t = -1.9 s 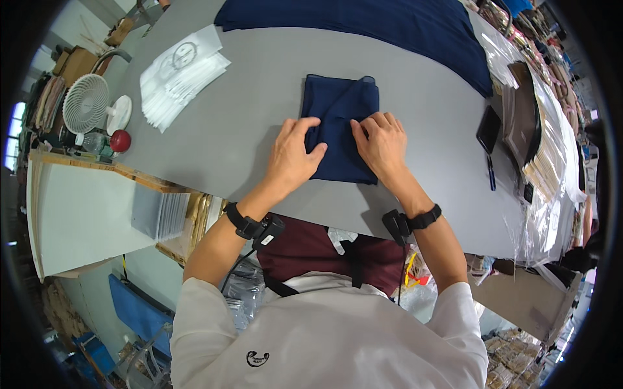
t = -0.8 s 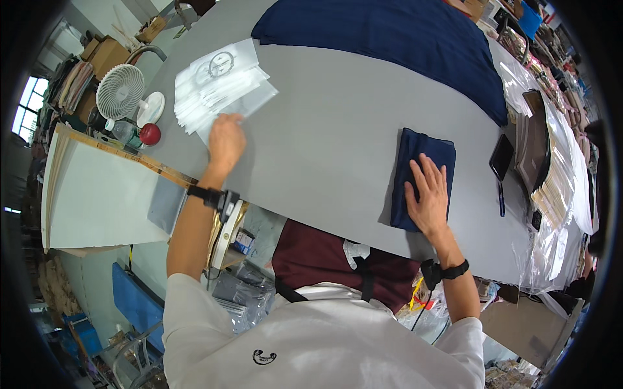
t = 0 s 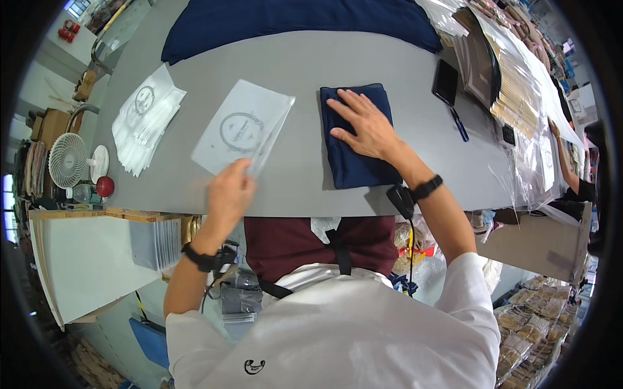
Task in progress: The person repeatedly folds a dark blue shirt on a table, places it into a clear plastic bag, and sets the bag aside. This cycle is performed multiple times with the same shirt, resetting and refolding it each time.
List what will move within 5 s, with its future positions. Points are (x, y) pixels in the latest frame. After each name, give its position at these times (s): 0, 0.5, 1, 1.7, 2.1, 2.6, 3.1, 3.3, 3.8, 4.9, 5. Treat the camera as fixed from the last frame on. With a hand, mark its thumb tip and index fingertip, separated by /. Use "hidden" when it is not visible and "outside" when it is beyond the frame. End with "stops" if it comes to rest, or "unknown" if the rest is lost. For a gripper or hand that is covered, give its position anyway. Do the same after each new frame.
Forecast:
dark blue shirt: (360, 136) (359, 170) (337, 160) (299, 162) (288, 162) (281, 161) (273, 166) (272, 169) (276, 171) hidden hidden
clear plastic zip bag: (243, 129) (277, 145) (268, 151) (281, 147) (288, 154) (281, 161) (271, 165) (271, 169) (275, 169) (156, 282) (145, 258)
left hand: (248, 177)/(251, 161) (310, 178)/(313, 155) (294, 140)/(291, 126) (284, 195)/(278, 211) (284, 208)/(286, 220) (294, 220)/(294, 235) (274, 174)/(267, 143) (266, 170)/(259, 148) (298, 115)/(296, 113) (154, 275)/(155, 277) (141, 254)/(142, 256)
right hand: (333, 127)/(331, 104) (333, 176)/(337, 147) (302, 171)/(297, 137) (267, 161)/(273, 121) (273, 167)/(279, 126) (276, 200)/(266, 163) (284, 173)/(276, 137) (305, 154)/(302, 131) (305, 130)/(309, 139) (320, 194)/(321, 192) (324, 194)/(325, 192)

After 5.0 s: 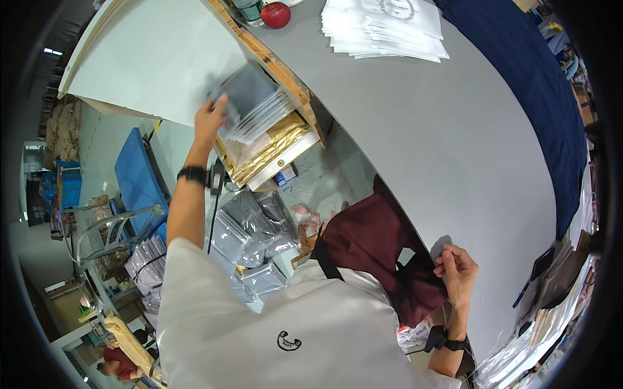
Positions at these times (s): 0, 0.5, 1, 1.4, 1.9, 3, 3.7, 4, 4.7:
clear plastic zip bag: (224, 109) (246, 87) (240, 95) stops
dark blue shirt: (535, 88) (535, 88) (535, 88) (535, 88) (561, 119) (543, 140) (549, 208) (544, 197) hidden
left hand: (225, 102)/(220, 103) (236, 88)/(234, 79) (444, 26)/(441, 25) (436, 0)/outside outside (550, 146)/(563, 145) unknown
right hand: (447, 250)/(443, 246) (452, 248)/(451, 246) (502, 203)/(499, 202) (519, 178)/(517, 178) (544, 152)/(552, 139) (543, 296)/(545, 288) (534, 319)/(542, 313) unknown

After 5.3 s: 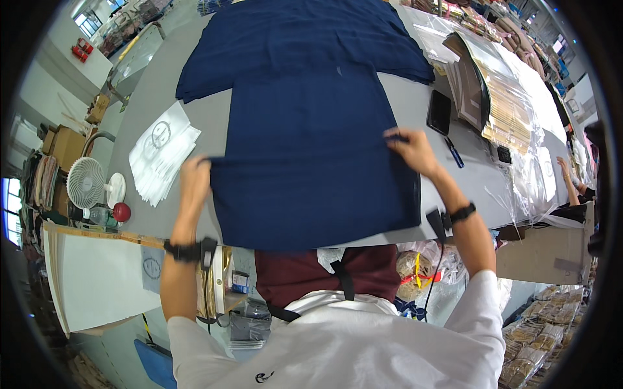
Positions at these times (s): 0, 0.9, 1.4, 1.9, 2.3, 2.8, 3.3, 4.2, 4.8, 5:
dark blue shirt: (311, 160) (312, 144) (320, 182) (327, 173) (343, 171) (310, 173) (341, 178) (357, 160) stops
clear plastic zip bag: hidden hidden hidden hidden hidden hidden hidden (255, 175) (257, 168) (283, 185)
left hand: (206, 163)/(214, 161) (233, 217)/(231, 214) (223, 169)/(216, 163) (274, 160)/(261, 154) (297, 165)/(300, 158) (299, 177)/(277, 154) (189, 173)/(186, 165) (250, 208)/(252, 203) (263, 212)/(266, 196) (317, 209)/(329, 184)
right hand: (388, 143)/(384, 135) (404, 187)/(402, 182) (385, 129)/(385, 119) (388, 169)/(406, 165) (390, 151)/(393, 147) (314, 177)/(312, 167) (338, 187)/(336, 164) (290, 211)/(286, 200) (337, 154)/(330, 138) (330, 162)/(326, 135)

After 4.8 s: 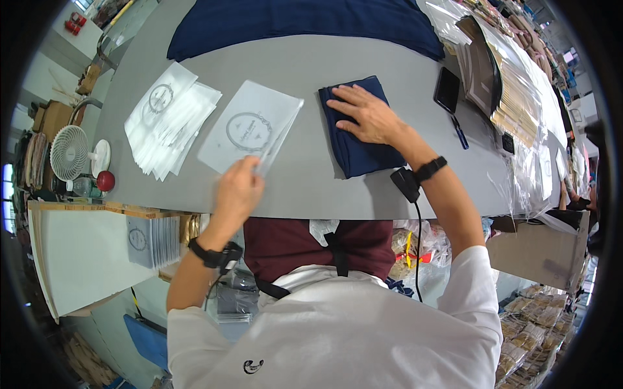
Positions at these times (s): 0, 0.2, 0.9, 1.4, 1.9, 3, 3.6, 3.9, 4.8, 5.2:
dark blue shirt: (360, 126) (357, 128) (339, 155) (290, 202) (299, 166) (284, 177) (276, 171) (279, 172) (275, 217) (173, 279)
clear plastic zip bag: (250, 129) (278, 149) (273, 145) (256, 173) (289, 154) (284, 177) (275, 171) (279, 172) (273, 218) (173, 279)
left hand: (254, 177)/(258, 160) (312, 177)/(328, 150) (308, 165)/(306, 153) (304, 155)/(296, 153) (290, 202)/(287, 217) (275, 185)/(269, 194) (276, 163)/(271, 147) (308, 120)/(308, 114) (259, 245)/(263, 240) (164, 284)/(167, 280)
right hand: (338, 120)/(331, 102) (330, 127)/(327, 99) (309, 163)/(314, 135) (270, 227)/(259, 194) (275, 165)/(283, 121) (297, 193)/(290, 156) (318, 145)/(319, 133) (315, 119)/(318, 128) (307, 265)/(310, 263) (312, 229)/(313, 229)

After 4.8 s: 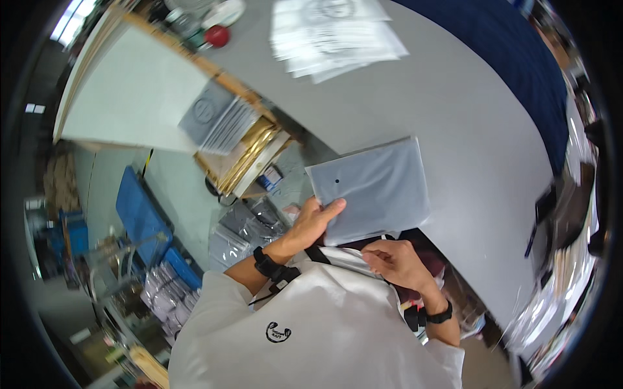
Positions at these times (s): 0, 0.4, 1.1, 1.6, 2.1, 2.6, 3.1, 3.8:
dark blue shirt: (372, 191) (214, 171) hidden hidden hidden hidden hidden hidden
clear plastic zip bag: (370, 191) (213, 170) (206, 106) stops
dark blue shirt: (511, 58) (511, 58) (511, 58) (511, 58) (500, 34) (494, 32) (526, 57) (492, 66)
stack of plastic bags: (333, 34) (333, 34) (333, 34) (337, 21) (328, 17) stops
left hand: (338, 203)/(339, 200) (200, 169)/(204, 167) (202, 117)/(195, 109) (330, 67)/(333, 47) outside outside outside (487, 108)/(502, 94)
right hand: (368, 253)/(370, 253) (397, 227)/(395, 226) (426, 231)/(424, 231) (461, 172)/(457, 173) (487, 144)/(484, 147) (492, 97)/(490, 98) (531, 117)/(536, 102) (589, 218)/(595, 212)

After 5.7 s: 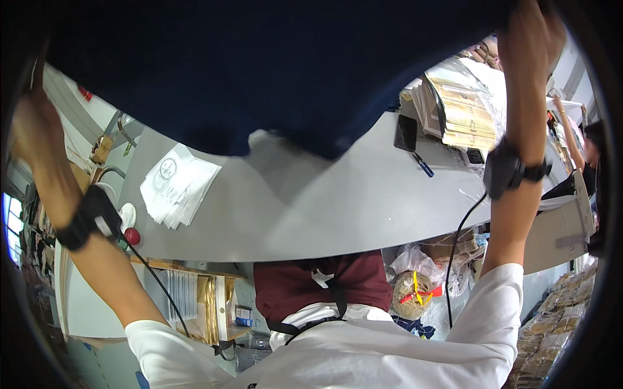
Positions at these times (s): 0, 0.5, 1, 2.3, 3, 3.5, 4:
dark blue shirt: hidden (298, 195) (299, 179) (304, 199) (325, 192) (299, 191) (302, 193)

